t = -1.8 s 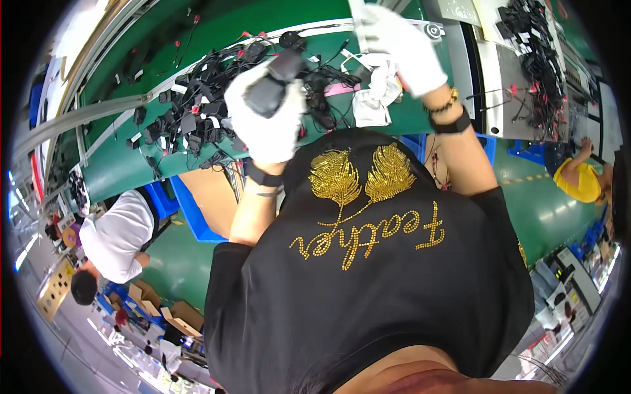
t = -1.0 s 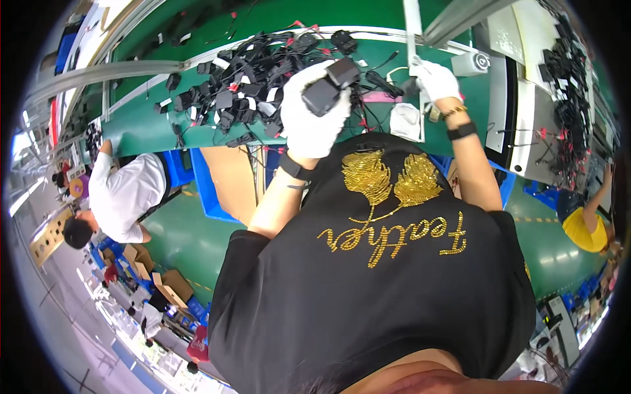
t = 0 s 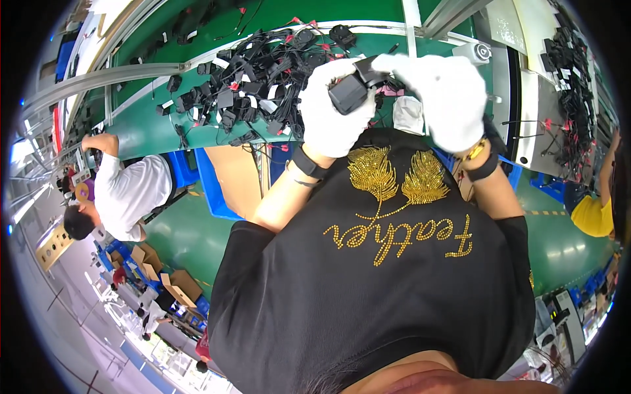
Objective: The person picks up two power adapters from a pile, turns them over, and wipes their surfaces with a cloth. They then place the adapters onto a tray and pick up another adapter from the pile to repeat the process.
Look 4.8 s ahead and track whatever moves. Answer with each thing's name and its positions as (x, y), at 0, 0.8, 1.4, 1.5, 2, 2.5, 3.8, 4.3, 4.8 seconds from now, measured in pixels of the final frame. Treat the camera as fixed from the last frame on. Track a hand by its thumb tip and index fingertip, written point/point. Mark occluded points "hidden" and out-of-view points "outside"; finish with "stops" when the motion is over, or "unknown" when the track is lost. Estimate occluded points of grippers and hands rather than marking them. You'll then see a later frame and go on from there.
black power adapter: (347, 94) (343, 50) (402, 1) (386, 19) (394, 42) (400, 64) (424, 20) hidden hidden
black power adapter: (371, 71) (363, 60) (461, 3) (438, 20) (441, 41) (443, 61) (489, 28) hidden hidden
white wiping cloth: (409, 75) (431, 75) stops
left hand: (373, 98)/(351, 72) (359, 62)/(339, 28) (355, 73)/(373, 67) (342, 35)/outside (443, 36)/(431, 30) (395, 25)/(396, 4) (363, 63)/(387, 55) (375, 48)/(417, 79) outside
right hand: (420, 87)/(393, 68) (345, 83)/(356, 19) outside (478, 9)/outside (433, 47)/(401, 29) (427, 74)/(408, 36) (532, 27)/outside unknown

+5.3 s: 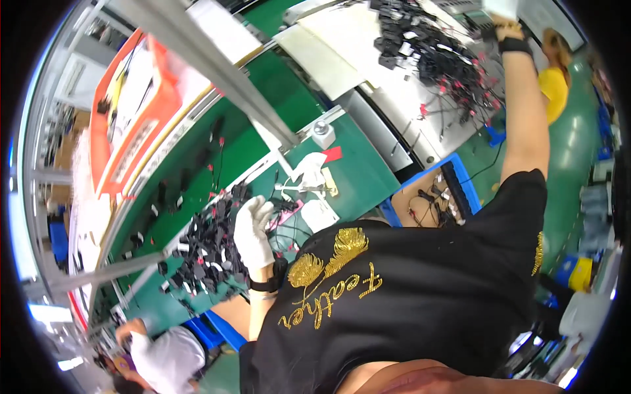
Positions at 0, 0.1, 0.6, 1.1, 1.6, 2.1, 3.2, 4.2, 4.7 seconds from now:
black power adapter: hidden hidden hidden hidden (179, 199) (178, 230) (239, 239) (250, 245) (240, 241)
black power adapter: hidden hidden hidden hidden hidden (213, 151) (260, 207) (251, 223) (255, 226)
left hand: (243, 211)/(253, 199) (247, 219)/(256, 208) (224, 226)/(216, 225) (194, 193)/(185, 203) (191, 196)/(171, 198) (187, 239)/(167, 212) (266, 240)/(238, 221) (265, 233)/(237, 223) (265, 238)/(236, 222)
right hand: outside outside (396, 38)/(409, 24) (268, 160)/(257, 139) (235, 138)/(232, 127) (212, 169)/(205, 142) (258, 233)/(248, 186) (249, 224)/(239, 204) (278, 179)/(270, 151)

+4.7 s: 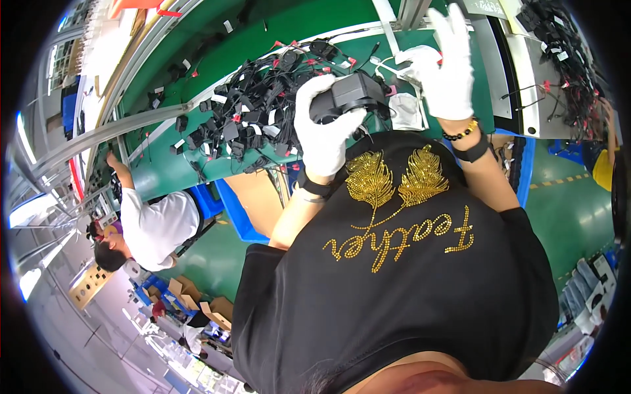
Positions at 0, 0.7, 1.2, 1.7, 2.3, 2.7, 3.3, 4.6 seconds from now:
black power adapter: (325, 105) (318, 121) (314, 124) (323, 123) (328, 125) (326, 130) (322, 123) (340, 140)
black power adapter: (357, 94) (334, 111) (334, 101) (340, 98) (342, 98) (342, 102) (340, 93) (369, 135)
white wiping cloth: (416, 61) (416, 61) (425, 57) (411, 59) (416, 62) (416, 62) (414, 54) (402, 62)
left hand: (364, 115)/(330, 80) (314, 122)/(314, 93) (341, 115)/(312, 96) (344, 116)/(323, 97) (345, 118)/(328, 99) (346, 114)/(328, 96) (346, 113)/(328, 97) (341, 135)/(359, 103)
right hand: (420, 52)/(428, 17) (390, 119)/(379, 104) (398, 69)/(400, 65) (402, 95)/(391, 82) (397, 107)/(389, 96) (410, 100)/(400, 86) (406, 99)/(395, 86) (403, 86)/(391, 77)

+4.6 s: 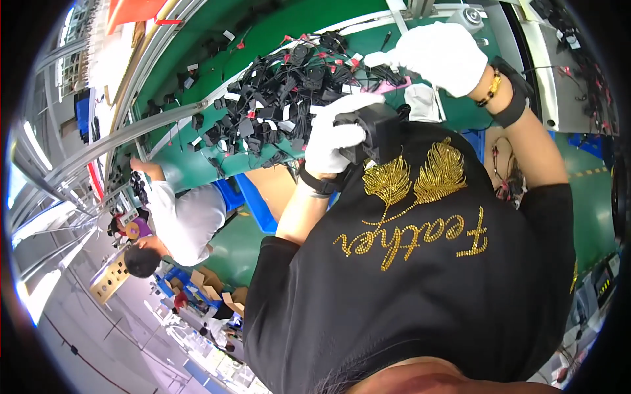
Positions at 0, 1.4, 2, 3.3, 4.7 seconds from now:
black power adapter: (351, 136) (343, 109) (338, 81) hidden (389, 47)
black power adapter: (380, 130) (362, 88) (343, 62) hidden (428, 29)
white wiping cloth: (409, 54) (427, 49) stops
left hand: (350, 131)/(369, 97) (338, 88)/(353, 67) (324, 61)/(320, 42) (416, 20)/outside (407, 26)/(382, 13)
right hand: (412, 79)/(400, 70) (416, 61)/(402, 46) (345, 107)/(332, 48) (411, 45)/(354, 32) (389, 64)/(416, 13)

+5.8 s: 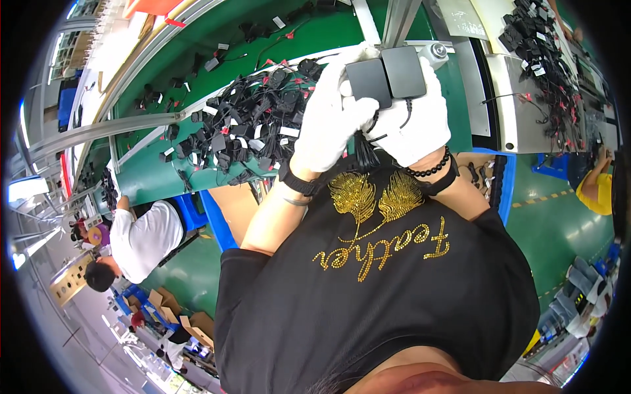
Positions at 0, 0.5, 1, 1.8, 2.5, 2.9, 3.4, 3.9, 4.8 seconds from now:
black power adapter: (403, 73) (415, 68) hidden hidden hidden hidden hidden hidden hidden
black power adapter: hidden hidden hidden hidden hidden hidden (257, 46) (298, 81) (322, 104)
black power adapter: hidden hidden hidden hidden (337, 2) (331, 9) (322, 19) (382, 26) (375, 84)
left hand: (368, 90)/(356, 52) (333, 60)/(346, 46) (379, 57)/(432, 77) (361, 100)/(369, 101) (293, 31)/(271, 29) (310, 19)/(304, 14) (246, 55)/(253, 37) (285, 83)/(293, 55) (340, 113)/(317, 78)
right hand: (358, 105)/(379, 66) (364, 98)/(384, 54) unknown

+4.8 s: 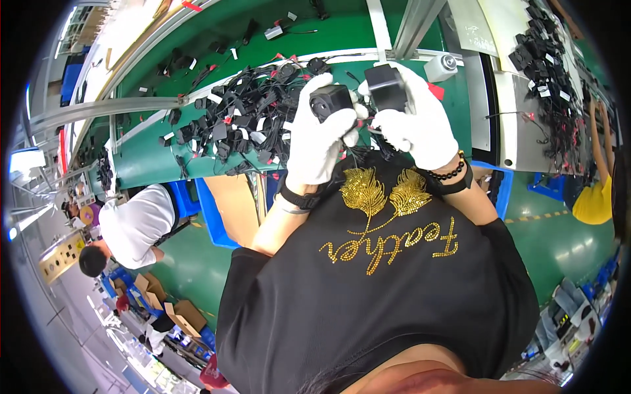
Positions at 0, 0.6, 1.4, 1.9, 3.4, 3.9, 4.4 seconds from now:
black power adapter: (331, 102) (343, 114) (359, 125) (365, 147) (352, 117) (343, 81) (390, 66)
black power adapter: (385, 89) (392, 91) (384, 101) (387, 108) (377, 98) (361, 96) (424, 62)
left hand: (349, 113)/(328, 76) (378, 131)/(350, 91) (393, 123)/(367, 89) (378, 135)/(369, 124) (384, 121)/(354, 82) (353, 76)/(349, 61) (344, 56)/(332, 33)
right hand: (382, 120)/(377, 75) (381, 109)/(387, 67) (405, 73)/(385, 63) (387, 87)/(370, 64) (380, 95)/(373, 69) (351, 116)/(367, 52) (441, 59)/(397, 49)

